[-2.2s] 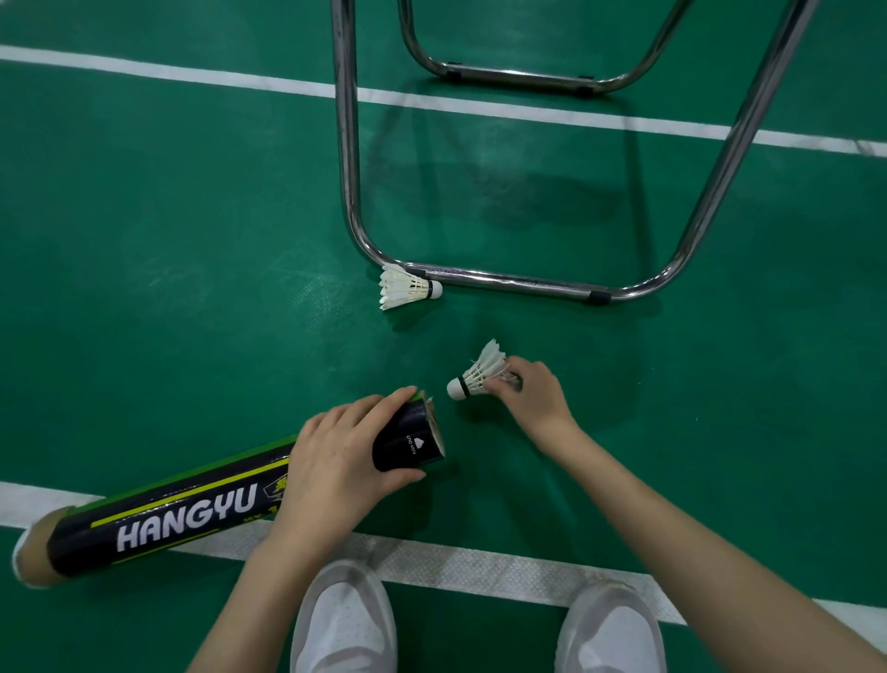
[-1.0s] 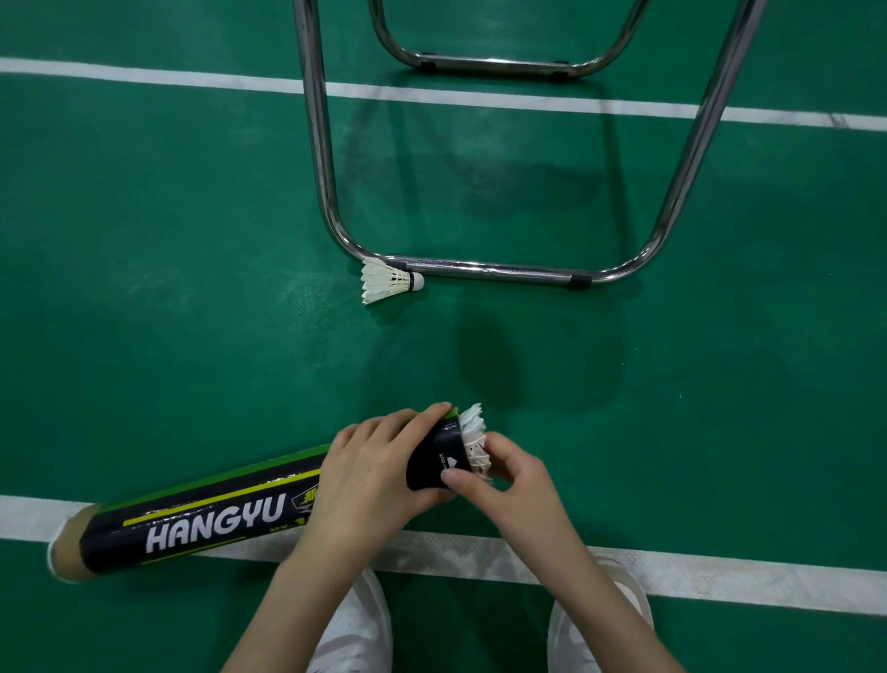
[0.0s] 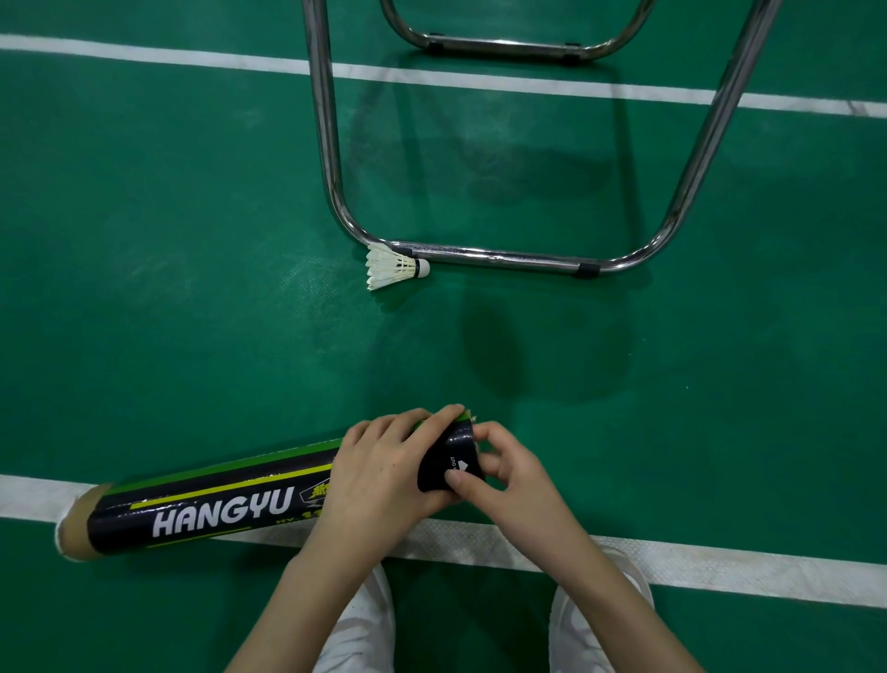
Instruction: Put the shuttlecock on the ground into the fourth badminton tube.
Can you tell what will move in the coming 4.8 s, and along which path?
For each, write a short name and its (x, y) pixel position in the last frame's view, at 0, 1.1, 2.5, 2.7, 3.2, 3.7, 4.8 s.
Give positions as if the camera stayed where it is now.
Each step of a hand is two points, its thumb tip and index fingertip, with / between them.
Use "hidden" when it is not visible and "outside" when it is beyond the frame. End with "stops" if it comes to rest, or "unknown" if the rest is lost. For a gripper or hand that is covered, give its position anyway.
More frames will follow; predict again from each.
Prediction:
white feather shuttlecock: (394, 268) (394, 268) (415, 319) (443, 347) (502, 410) (509, 418) (492, 431)
black and green HANGYU shuttlecock tube: (269, 490) (245, 476) (240, 479) (237, 482) (253, 487) (271, 487) (294, 494)
left hand: (460, 482)/(454, 410) (430, 477)/(422, 386) (424, 488)/(415, 393) (422, 487)/(412, 393) (434, 490)/(426, 399) (451, 492)/(443, 397) (476, 488)/(470, 408)
right hand: (444, 473)/(448, 447) (442, 358)/(441, 353) (424, 342)/(436, 318) (449, 372)/(457, 327) (503, 431)/(522, 417) (507, 430)/(518, 426) (455, 479)/(460, 464)

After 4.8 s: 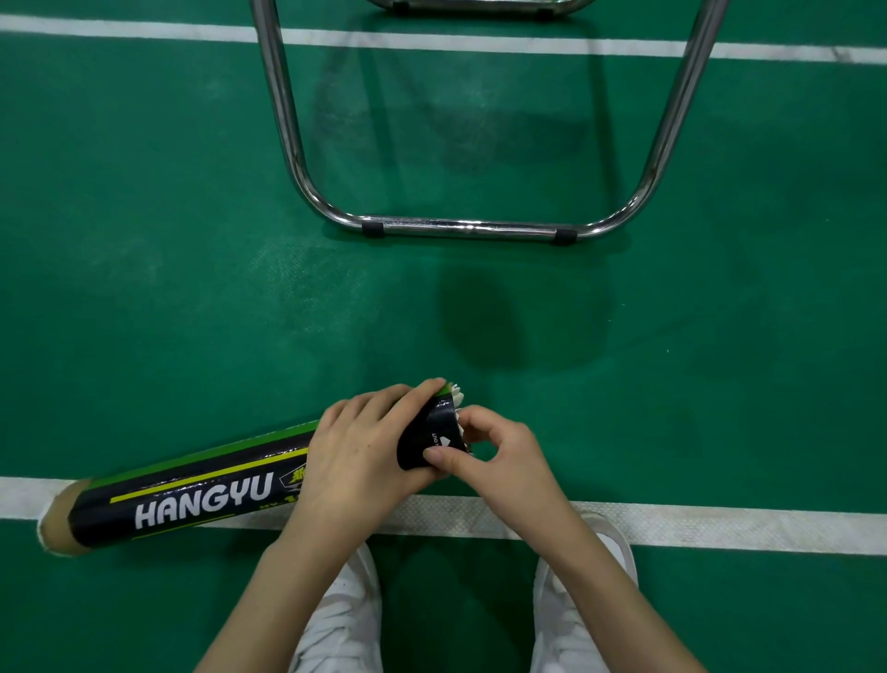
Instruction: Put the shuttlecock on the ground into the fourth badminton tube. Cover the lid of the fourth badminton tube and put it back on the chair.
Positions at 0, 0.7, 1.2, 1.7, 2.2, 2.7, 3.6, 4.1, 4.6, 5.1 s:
black and green HANGYU shuttlecock tube: (256, 475) (265, 477) (259, 480) (242, 460) (16, 419) outside outside hidden outside hidden
left hand: (446, 458)/(438, 380) (459, 468)/(451, 387) (459, 466)/(447, 383) (475, 408)/(450, 280) (664, 201)/outside unknown
right hand: (424, 451)/(428, 435) (437, 453)/(429, 457) (442, 460)/(437, 441) (476, 397)/(461, 370) (638, 169)/(709, 82) unknown

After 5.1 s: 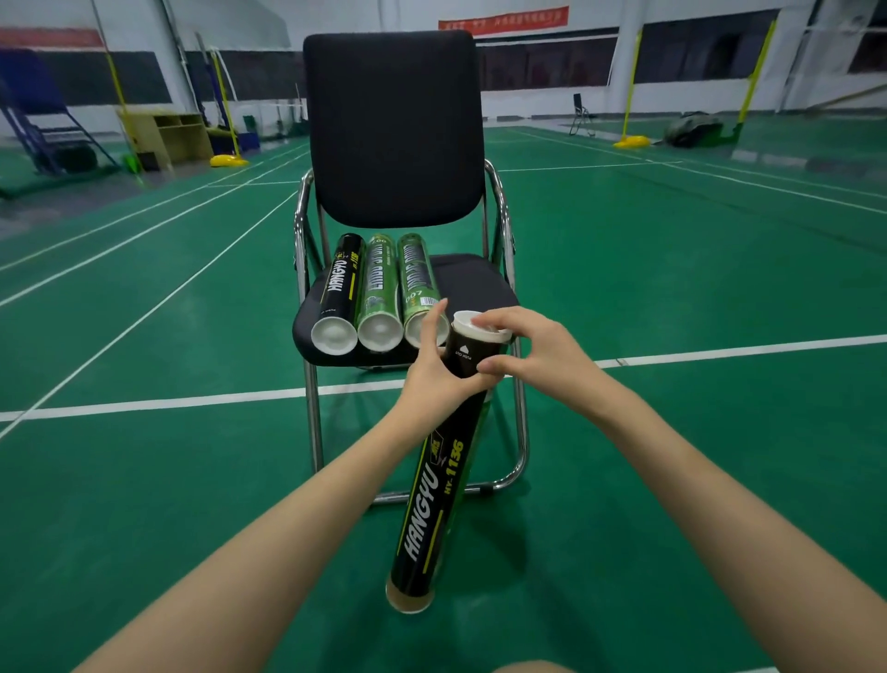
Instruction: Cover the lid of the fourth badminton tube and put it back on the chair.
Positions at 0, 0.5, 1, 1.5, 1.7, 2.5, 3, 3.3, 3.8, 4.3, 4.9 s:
black and green HANGYU shuttlecock tube: (439, 469) (435, 474) (457, 480) (471, 451) (477, 443) (555, 338) (483, 281) (466, 279) (453, 277) stops
white plastic tube lid: (481, 326) (484, 346) (491, 343) (502, 323) (516, 320) (594, 260) (515, 298) (491, 311) (473, 322) stops
left hand: (504, 371)/(456, 302) (503, 388)/(478, 347) (510, 385)/(482, 330) (528, 370)/(498, 322) (541, 371)/(516, 317) (601, 305)/(593, 226) (523, 337)/(506, 248) (495, 345)/(491, 275) (468, 348)/(468, 285) (468, 325)/(469, 289) (469, 314)/(466, 282)
right hand: (478, 367)/(470, 321) (483, 376)/(480, 346) (486, 366)/(491, 329) (511, 336)/(503, 331) (528, 320)/(517, 322) (608, 292)/(603, 231) (517, 337)/(531, 268) (495, 344)/(503, 288) (483, 333)/(479, 299) (478, 333)/(481, 306) (476, 327)/(479, 306)

